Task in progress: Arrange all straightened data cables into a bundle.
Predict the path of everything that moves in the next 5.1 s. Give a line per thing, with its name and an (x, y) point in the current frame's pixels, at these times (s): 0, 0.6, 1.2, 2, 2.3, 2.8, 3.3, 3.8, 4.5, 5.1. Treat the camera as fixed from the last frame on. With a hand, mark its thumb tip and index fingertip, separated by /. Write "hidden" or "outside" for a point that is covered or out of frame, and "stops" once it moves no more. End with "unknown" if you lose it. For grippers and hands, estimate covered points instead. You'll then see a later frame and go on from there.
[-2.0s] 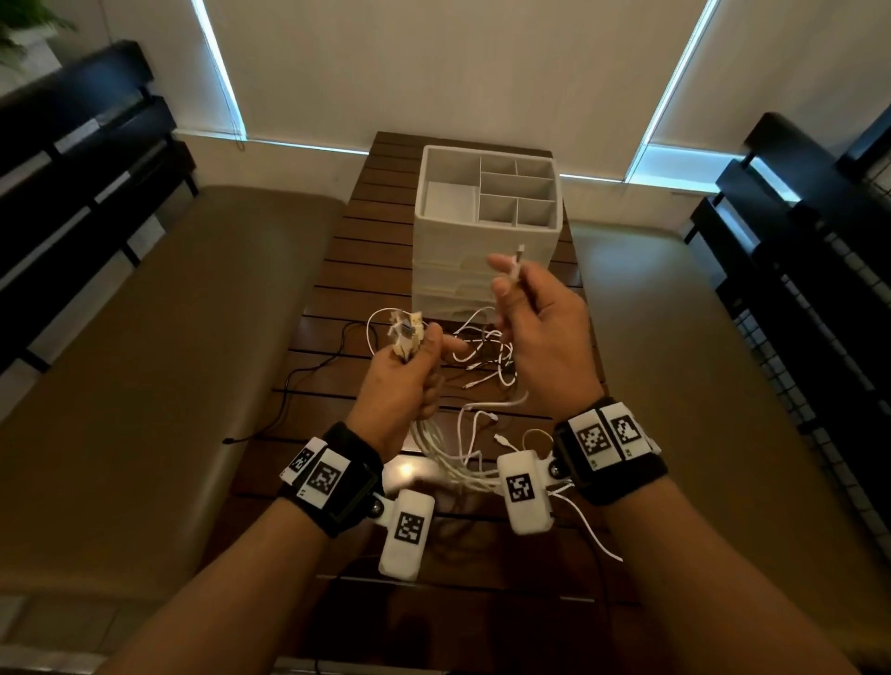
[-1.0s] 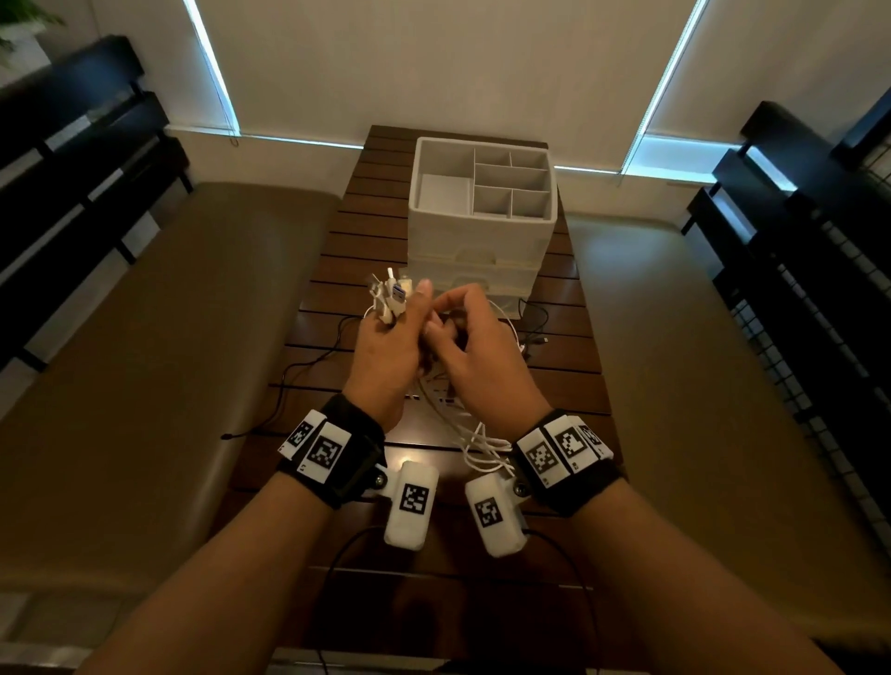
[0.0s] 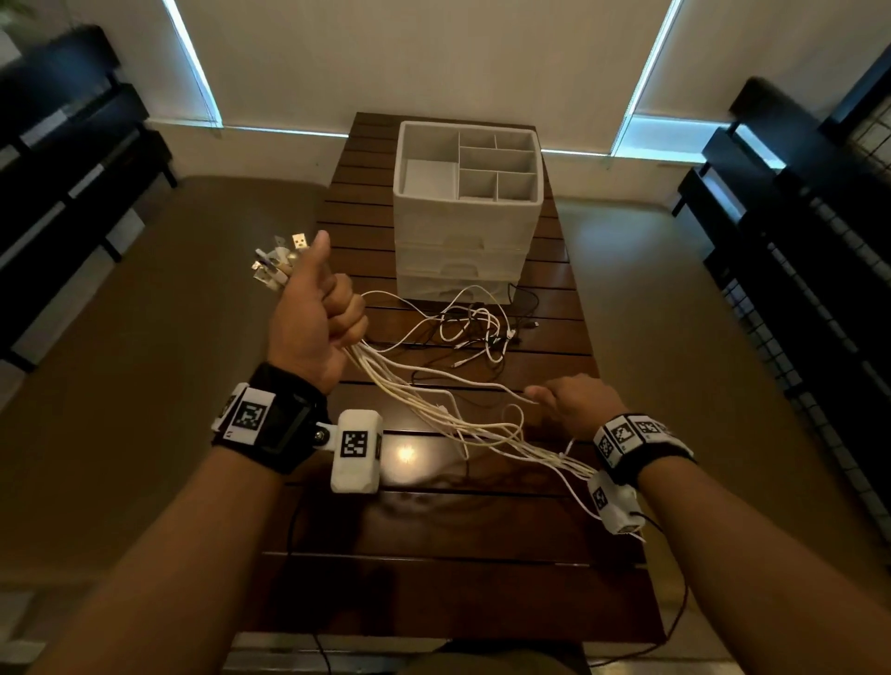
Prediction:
bundle of mostly white data cables: (432, 413) (435, 420) (446, 423) (476, 449) (484, 438) (458, 408) (460, 468) (442, 403) (445, 404) (437, 411)
black data cable: (518, 306) (518, 306) (518, 306) (494, 218) (500, 231) (442, 338) (454, 240) (421, 266) hidden hidden
left hand: (325, 240)/(314, 298) (311, 259)/(295, 309) (358, 271)/(342, 325) (406, 316)/(381, 347) (408, 288)/(428, 301) (399, 253)/(414, 281) (456, 320)/(460, 356) (443, 275)/(441, 294) (434, 301)/(445, 281) (412, 261)/(429, 262)
right hand: (526, 386)/(553, 414) (558, 390)/(567, 407) (525, 333)/(534, 315) (523, 162)/(513, 170) (499, 198)/(489, 199) (492, 381)/(476, 390) (447, 253)/(430, 265) (437, 285)/(412, 276) (364, 252)/(354, 227) (376, 234)/(376, 198)

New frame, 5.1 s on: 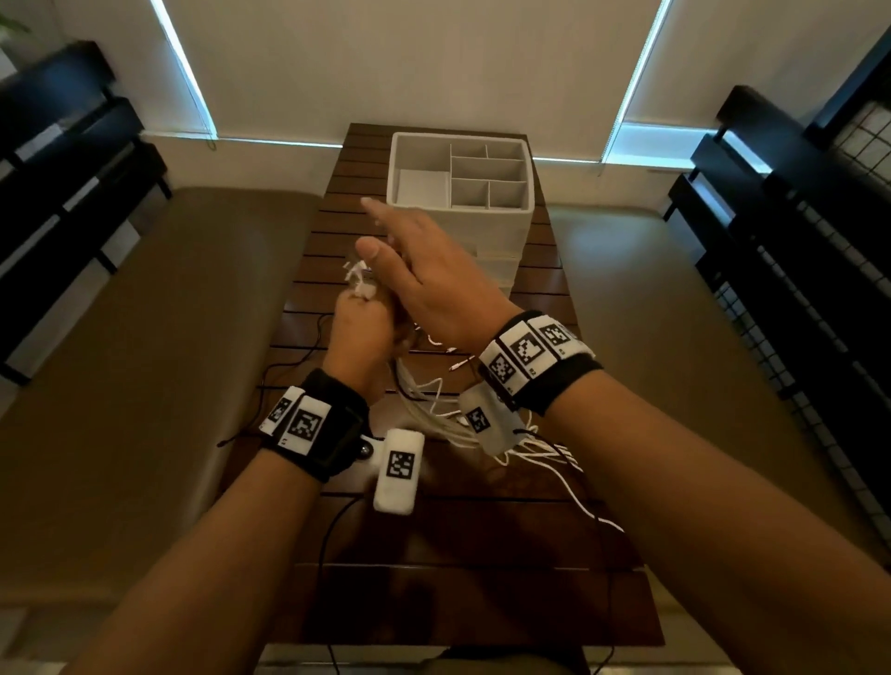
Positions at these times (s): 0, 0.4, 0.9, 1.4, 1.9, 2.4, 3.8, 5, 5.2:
bundle of mostly white data cables: (432, 418) (389, 354) (405, 370) (405, 381) (423, 299) (424, 299) (419, 431) (442, 446) (450, 413)
white data cable: hidden hidden (490, 348) (490, 348) (490, 348) (490, 348) (490, 348) (492, 295) (482, 252)
left hand: (405, 269)/(422, 270) (353, 245)/(320, 290) (358, 304)/(345, 332) (452, 342)/(434, 348) (403, 319)/(400, 335) (395, 317)/(394, 335) (404, 346)/(402, 362) (407, 329)/(405, 363) (404, 289)/(407, 330)
right hand: (368, 244)/(368, 209) (392, 380)/(413, 389) (495, 340)/(499, 348) (446, 331)/(447, 326) (489, 301)/(510, 318) (501, 315)/(521, 329) (474, 407)/(481, 403) (492, 310)/(496, 313) (473, 244)/(475, 249)

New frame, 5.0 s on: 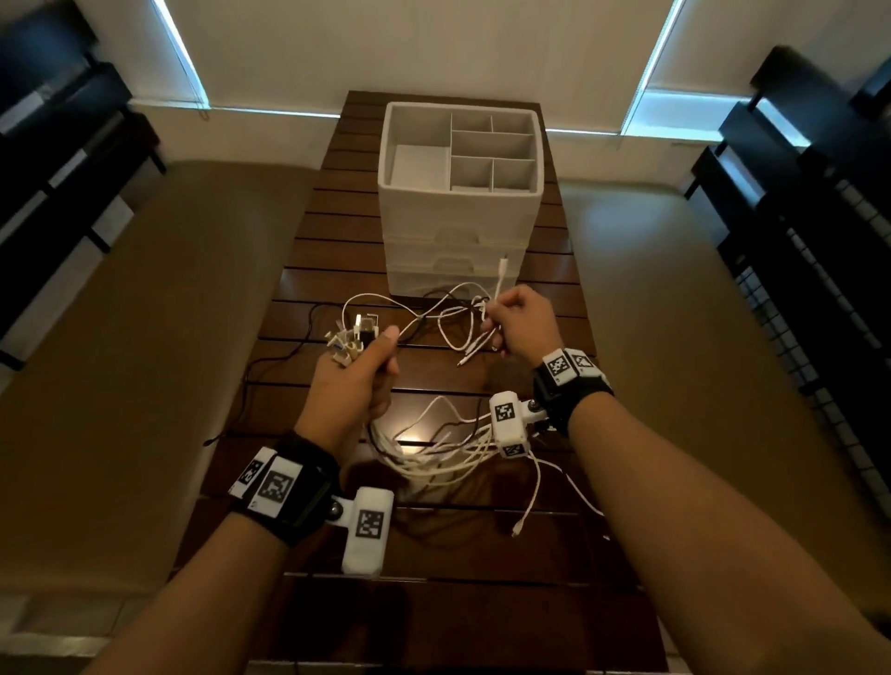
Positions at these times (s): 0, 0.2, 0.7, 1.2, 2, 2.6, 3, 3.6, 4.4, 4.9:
bundle of mostly white data cables: (432, 465) (440, 429) (459, 419) (437, 404) (443, 412) (455, 474) (438, 460) (392, 394) (407, 434) (410, 433)
white data cable: (484, 309) (465, 267) (440, 243) (312, 273) (358, 411) (418, 329) (441, 442) hidden hidden hidden
left hand: (395, 332)/(392, 371) (390, 288)/(393, 335) (378, 264)/(395, 306) (429, 266)/(424, 265) (386, 251)/(378, 305) (380, 333)/(354, 374) (348, 313)/(325, 368) (359, 282)/(330, 346) (311, 312)/(279, 358) (303, 309)/(277, 351)
right hand: (493, 305)/(497, 309) (471, 235)/(472, 241) (470, 171)/(473, 178) (438, 306)/(422, 295) (449, 330)/(451, 327) (498, 163)/(486, 192) (543, 362)/(548, 353) (392, 399)/(405, 396) (481, 460)/(522, 456) (480, 455)/(518, 430)

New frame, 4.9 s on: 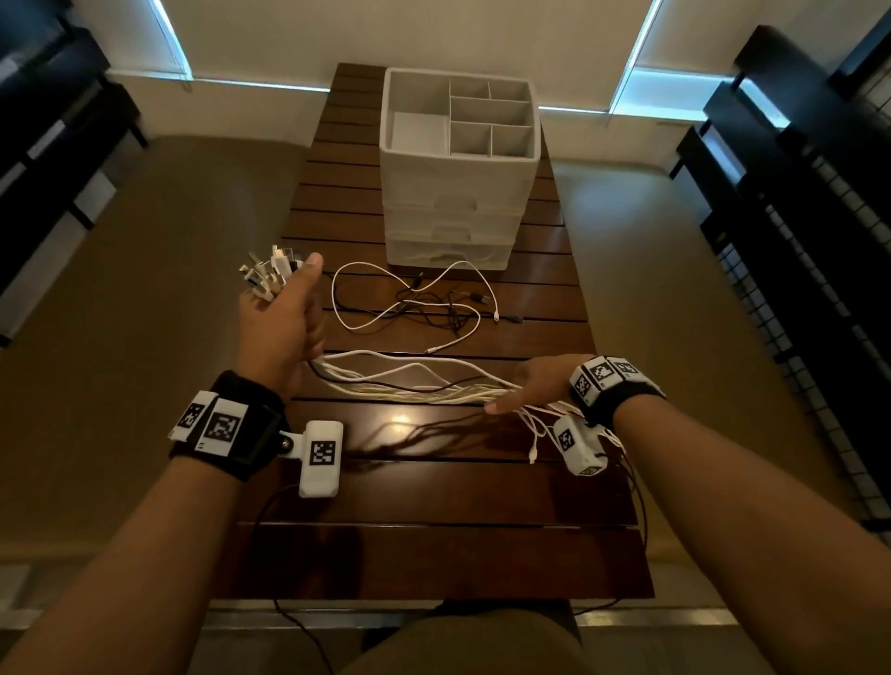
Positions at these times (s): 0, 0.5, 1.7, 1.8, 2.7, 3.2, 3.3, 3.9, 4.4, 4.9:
bundle of mostly white data cables: (418, 385) (443, 402) (463, 412) (460, 406) (445, 391) (449, 397) (454, 416) (449, 426) (446, 428) (424, 400)
black data cable: (439, 310) (439, 310) (446, 152) (424, 109) (436, 317) (474, 320) (482, 309) (444, 258) (434, 376) (401, 353)
left hand: (317, 262)/(294, 301) (331, 284)/(303, 314) (361, 279)/(337, 312) (350, 266)/(337, 304) (410, 235)/(404, 269) (374, 258)/(343, 293) (381, 280)/(344, 309) (359, 273)/(389, 298) (374, 313)/(378, 320) (277, 319)/(273, 316)
right hand: (483, 408)/(516, 389) (516, 293)/(513, 300) (569, 89)/(563, 96) (552, 76)/(551, 87) (459, 335)/(460, 338) (515, 302)/(511, 304) (520, 256)/(524, 265) (448, 169)/(469, 227) (390, 335)/(424, 362) (466, 357)/(499, 380)

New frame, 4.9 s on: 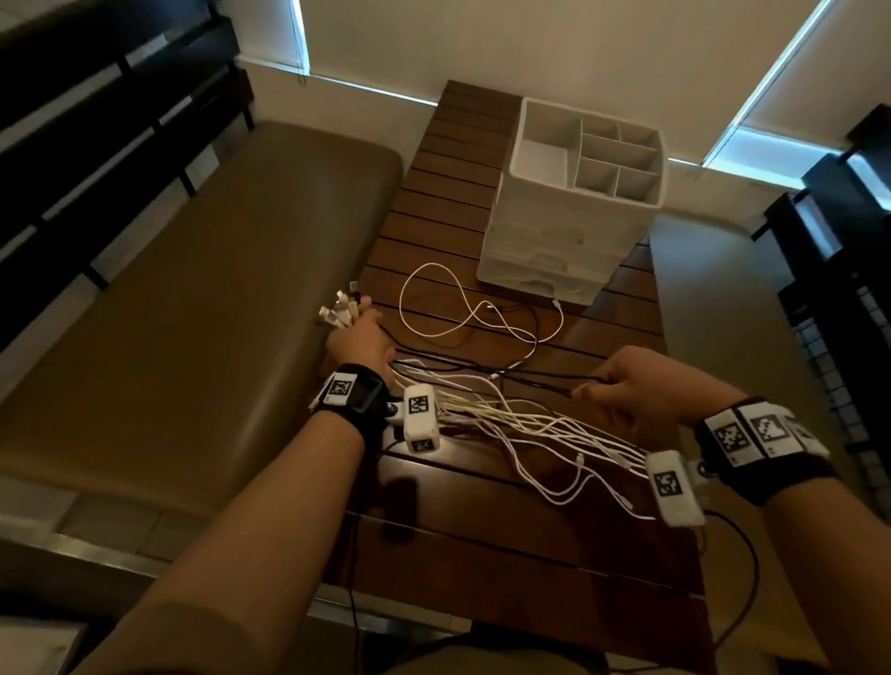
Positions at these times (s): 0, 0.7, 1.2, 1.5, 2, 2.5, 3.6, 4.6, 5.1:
bundle of mostly white data cables: (508, 422) (530, 450) (538, 455) (548, 428) (520, 382) (558, 403) (491, 380) (493, 378) (517, 386)
black data cable: (508, 373) (575, 349) (537, 342) (561, 363) (522, 406) (536, 409) hidden hidden hidden
left hand: (382, 315)/(380, 312) (493, 322)/(497, 345) (551, 346)/(544, 367) (491, 275)/(489, 319) (482, 233)/(488, 290) (475, 236)/(482, 293) (353, 243)/(330, 291) (359, 235)/(347, 276) (532, 320)/(530, 316)
right hand: (572, 390)/(604, 420) (628, 297)/(652, 310) (546, 348)/(537, 347) (617, 372)/(612, 361) (530, 407)/(535, 383) (567, 370)/(563, 319) (620, 424)/(646, 432) (628, 418)/(635, 413) (588, 361)/(589, 363)

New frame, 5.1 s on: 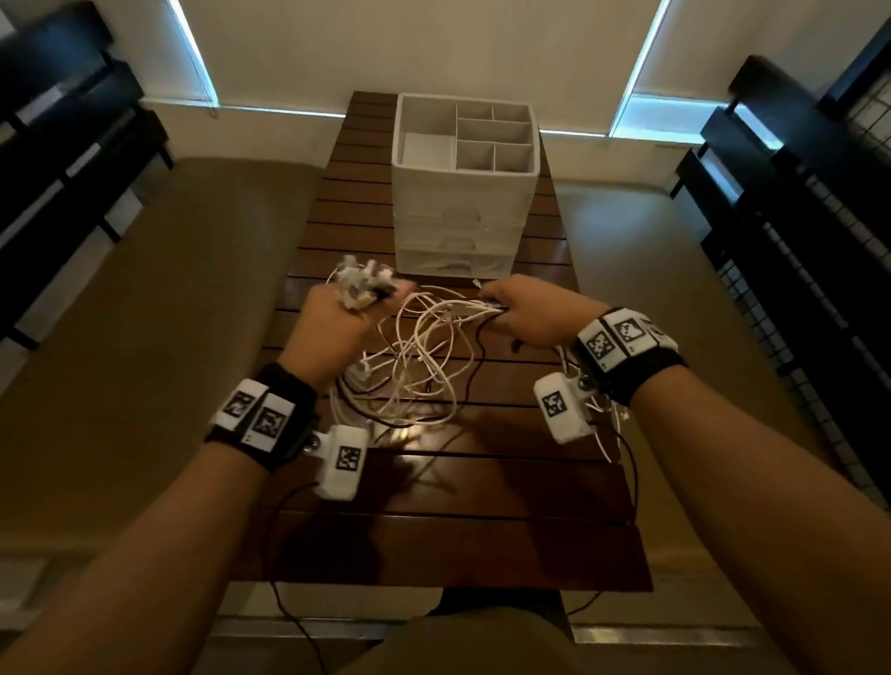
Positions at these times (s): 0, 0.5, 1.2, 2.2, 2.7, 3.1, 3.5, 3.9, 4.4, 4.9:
bundle of mostly white data cables: (411, 355) (400, 354) (404, 342) (383, 301) (398, 300) (395, 297) (388, 298) (392, 294) (415, 328) (400, 334)
left hand: (403, 289)/(406, 287) (431, 325)/(428, 323) (411, 298)/(406, 318) (353, 234)/(349, 262) (387, 234)/(381, 257) (378, 239)/(376, 260) (369, 238)/(366, 258) (374, 224)/(368, 249) (422, 254)/(411, 279) (381, 266)/(386, 276)
right hand: (476, 321)/(480, 324) (445, 321)/(445, 298) (533, 366)/(537, 363) (568, 333)/(560, 336) (523, 316)/(515, 314) (572, 322)/(567, 327) (561, 332)/(573, 342) (573, 351)/(586, 360) (489, 304)/(489, 235) (484, 278)/(491, 282)

